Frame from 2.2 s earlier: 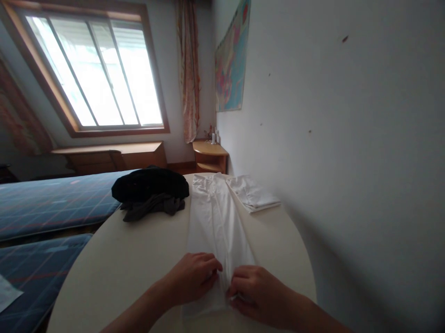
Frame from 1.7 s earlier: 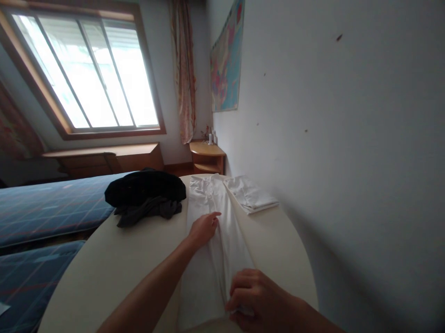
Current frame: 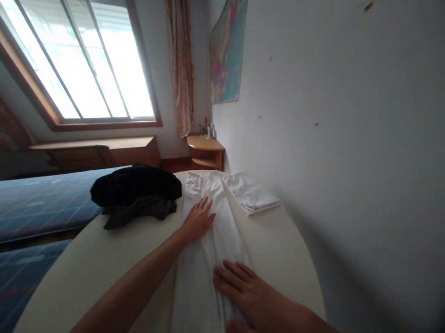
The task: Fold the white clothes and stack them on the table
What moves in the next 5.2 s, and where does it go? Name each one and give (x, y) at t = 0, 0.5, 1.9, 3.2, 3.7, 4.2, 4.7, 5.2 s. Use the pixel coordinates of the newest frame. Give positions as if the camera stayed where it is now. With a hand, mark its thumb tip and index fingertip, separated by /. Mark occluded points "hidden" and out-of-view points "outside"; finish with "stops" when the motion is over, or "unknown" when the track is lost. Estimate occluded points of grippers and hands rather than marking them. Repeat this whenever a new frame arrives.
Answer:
white trousers: (212, 242) (212, 237) (212, 238) (206, 231) (208, 234) (206, 230) stops
left hand: (213, 215)/(212, 201) (211, 293)/(218, 250) (218, 313)/(235, 297) (211, 287)/(224, 278) unknown
right hand: outside/(212, 288) (227, 261)/(216, 259) (202, 208)/(205, 199) (198, 184)/(197, 183) (181, 192)/(185, 184) (191, 185)/(195, 181) (199, 190)/(204, 184) (191, 203)/(198, 192)

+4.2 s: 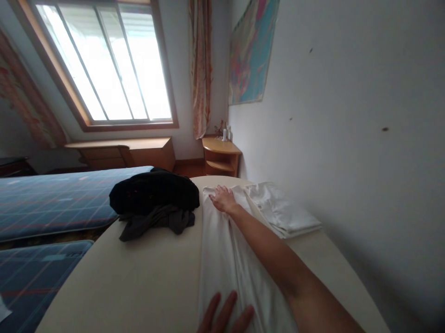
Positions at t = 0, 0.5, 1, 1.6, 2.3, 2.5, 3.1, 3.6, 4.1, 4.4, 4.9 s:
white trousers: (228, 252) (231, 251) (231, 254) (231, 261) (240, 286) (240, 286) (239, 284) (240, 286) outside outside (230, 256)
left hand: outside outside/(256, 326) outside/(251, 307) outside/(240, 304) outside outside outside outside outside outside (210, 220)/(215, 217)
right hand: (210, 195)/(213, 189) (219, 201)/(223, 193) (210, 217)/(217, 203) (231, 273)/(234, 245) outside outside outside outside outside outside (246, 222)/(236, 219)

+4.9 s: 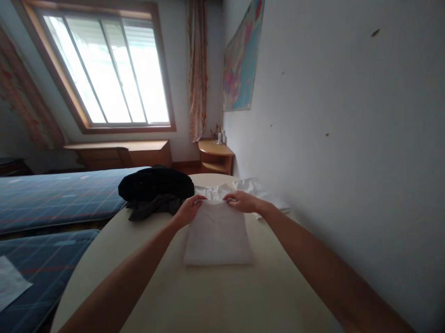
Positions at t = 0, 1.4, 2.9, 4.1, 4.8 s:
white trousers: (218, 228) (219, 264) (218, 252) stops
left hand: (203, 202)/(206, 201) (206, 300)/(211, 298) (205, 202)/(208, 198) (194, 209)/(193, 201) (205, 210)/(200, 206)
right hand: (230, 203)/(223, 202) (240, 307)/(235, 301) (224, 201)/(219, 195) (232, 206)/(232, 198) (221, 207)/(223, 205)

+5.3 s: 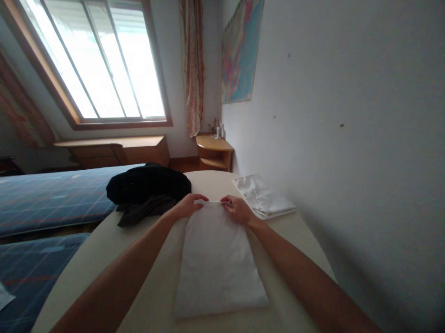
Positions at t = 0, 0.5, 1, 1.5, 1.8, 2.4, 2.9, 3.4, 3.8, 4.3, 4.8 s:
white trousers: (217, 256) (216, 250) (218, 252) (220, 249) (221, 249) (214, 248) (221, 283) (222, 285) (221, 286) (222, 287) (219, 258)
left hand: (203, 206)/(208, 202) (198, 204)/(201, 199) (205, 221)/(209, 209) (213, 245)/(213, 224) (210, 244)/(212, 225) (196, 238)/(203, 225) (202, 241)/(209, 230) (202, 249)/(206, 232) (189, 232)/(190, 219) (189, 233)/(190, 228) (191, 204)/(193, 199)
right hand: (223, 204)/(220, 203) (227, 202)/(221, 193) (223, 215)/(219, 204) (211, 218)/(212, 205) (209, 215)/(209, 204) (205, 277)/(201, 242) (213, 288)/(202, 266) (224, 272)/(219, 234) (234, 227)/(233, 219) (235, 227)/(233, 223) (234, 201)/(231, 198)

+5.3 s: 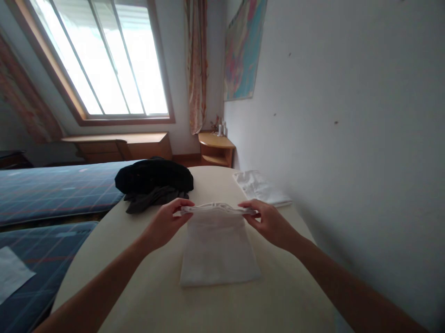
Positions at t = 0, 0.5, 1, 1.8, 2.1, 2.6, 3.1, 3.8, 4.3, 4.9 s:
white trousers: (219, 244) (220, 253) (221, 257) (216, 259) (211, 260) (219, 265) (233, 256) (247, 211) (252, 178) (259, 185)
left hand: (193, 213)/(193, 208) (184, 271)/(194, 272) (191, 288)/(195, 284) (212, 249)/(210, 227) (193, 230)/(196, 226) (197, 229)/(198, 229) (206, 229)/(203, 216) (210, 218)/(212, 210) stops
right hand: (244, 215)/(238, 208) (260, 267)/(245, 262) (256, 289)/(252, 279) (218, 262)/(217, 230) (218, 266)/(218, 233) (216, 237)/(220, 232) (226, 232)/(227, 232) (246, 194)/(246, 190) (252, 163)/(254, 162) (260, 174)/(265, 170)

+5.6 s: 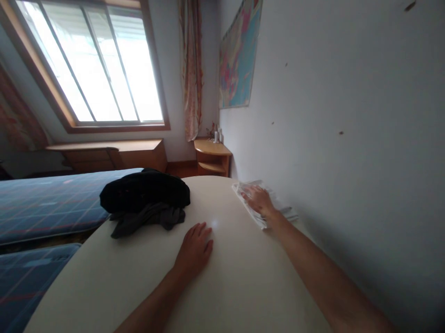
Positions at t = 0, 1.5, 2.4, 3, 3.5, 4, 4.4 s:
black garment: (145, 191) (145, 191) (151, 193) (172, 212) (184, 220) (199, 237) (209, 246)
left hand: (209, 241)/(211, 230) (185, 213)/(184, 201) (179, 215)/(184, 208) (207, 244)/(206, 222) (187, 250)/(197, 230) (198, 249)/(202, 231) (199, 257)/(206, 245)
right hand: (242, 193)/(245, 188) (224, 231)/(226, 217) (225, 231)/(226, 218) (219, 249)/(215, 239) (214, 254)/(212, 232) (215, 280)/(209, 250) (231, 235)/(233, 233)

